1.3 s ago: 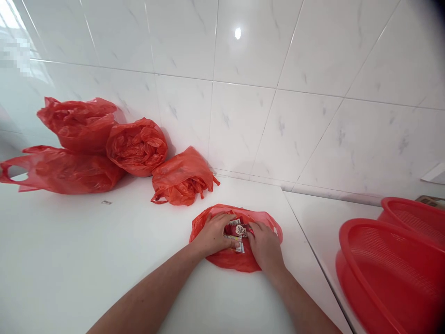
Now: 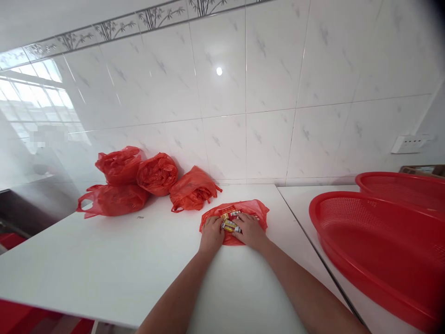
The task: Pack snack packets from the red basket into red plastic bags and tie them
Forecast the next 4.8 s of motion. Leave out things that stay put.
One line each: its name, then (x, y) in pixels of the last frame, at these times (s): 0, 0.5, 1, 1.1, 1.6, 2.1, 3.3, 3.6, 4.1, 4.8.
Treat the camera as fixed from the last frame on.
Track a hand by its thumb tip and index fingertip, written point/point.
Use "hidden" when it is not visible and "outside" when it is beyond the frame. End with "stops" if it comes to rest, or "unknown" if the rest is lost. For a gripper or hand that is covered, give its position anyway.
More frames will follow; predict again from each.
red plastic bag: (234, 221) (234, 221) (236, 223) (237, 222) (233, 224) (233, 222) (226, 225) (230, 222) (229, 226) (231, 229)
left hand: (219, 228)/(225, 219) (222, 227)/(223, 224) (219, 223)/(220, 218) (217, 222)/(215, 212) (210, 223)/(204, 209) (211, 219)/(210, 221) (226, 175)/(227, 176) (227, 181)/(230, 175) (225, 190)/(228, 196) (229, 198)/(229, 202)
right hand: (234, 233)/(232, 221) (237, 229)/(230, 219) (238, 222)/(237, 215) (242, 217)/(240, 212) (262, 217)/(266, 219) (264, 221)/(265, 229) (227, 181)/(227, 185) (232, 173)/(238, 184) (232, 184)/(234, 199) (248, 194)/(237, 205)

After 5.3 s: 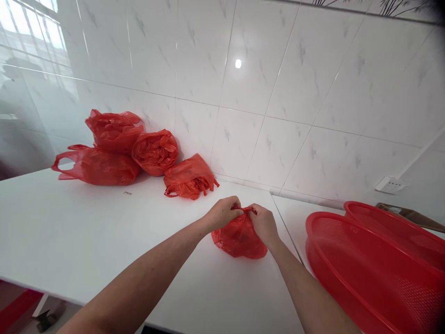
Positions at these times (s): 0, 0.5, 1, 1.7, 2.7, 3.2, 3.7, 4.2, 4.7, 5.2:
red plastic bag: (239, 236) (238, 236) (233, 232) (238, 243) (119, 211) stops
red plastic bag: hidden hidden hidden hidden (190, 188) (224, 208) (223, 211) (246, 214) (236, 224) (249, 220)
left hand: (241, 212)/(237, 213) (239, 216)/(237, 216) (208, 223)/(205, 225) (228, 238)/(233, 235) (200, 208)/(197, 192) (231, 237)/(239, 229) (222, 210)/(219, 198) (214, 205)/(216, 198) (222, 218)/(224, 218) (217, 210)/(216, 207)
right hand: (250, 212)/(245, 216) (251, 212)/(247, 201) (261, 224)/(257, 225) (248, 238)/(243, 230) (242, 238)/(242, 228) (245, 232)/(248, 218) (233, 222)/(231, 217) (262, 231)/(255, 225) (254, 218)/(250, 225) (267, 220)/(264, 224)

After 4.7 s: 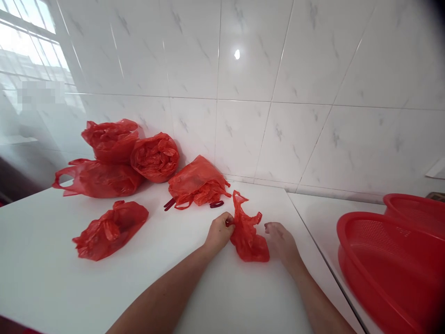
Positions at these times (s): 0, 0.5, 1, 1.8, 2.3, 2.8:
red plastic bag: (248, 234) (263, 228) (263, 229) (255, 224) (251, 228) (255, 246)
left hand: (230, 227)/(233, 226) (224, 218)/(223, 214) (238, 223)/(238, 224) (218, 204)/(218, 203) (239, 230)/(245, 225) (240, 248)/(242, 232)
right hand: (269, 226)/(265, 234) (286, 226)/(283, 231) (288, 224)/(288, 217) (272, 232)/(276, 236) (261, 234)/(267, 221) (285, 229)/(278, 232)

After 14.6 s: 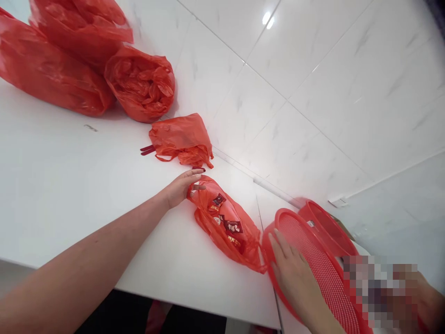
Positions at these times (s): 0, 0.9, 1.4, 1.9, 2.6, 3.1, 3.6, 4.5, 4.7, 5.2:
red plastic bag: (227, 226) (232, 227) (262, 218) (241, 212) (232, 217) (232, 220) (228, 227) (227, 231) stops
red perforated plastic basket: (311, 276) (321, 268) stops
left hand: (203, 176)/(206, 171) (209, 189)/(202, 184) (267, 148)/(256, 148) unknown
right hand: (279, 259)/(269, 237) (260, 238)/(264, 249) (326, 206)/(315, 208) (267, 217)/(263, 199) (263, 205)/(258, 214) (260, 205)/(258, 216) (247, 205)/(234, 197) (243, 203)/(235, 214) (257, 204)/(234, 208) (231, 214)/(231, 203)

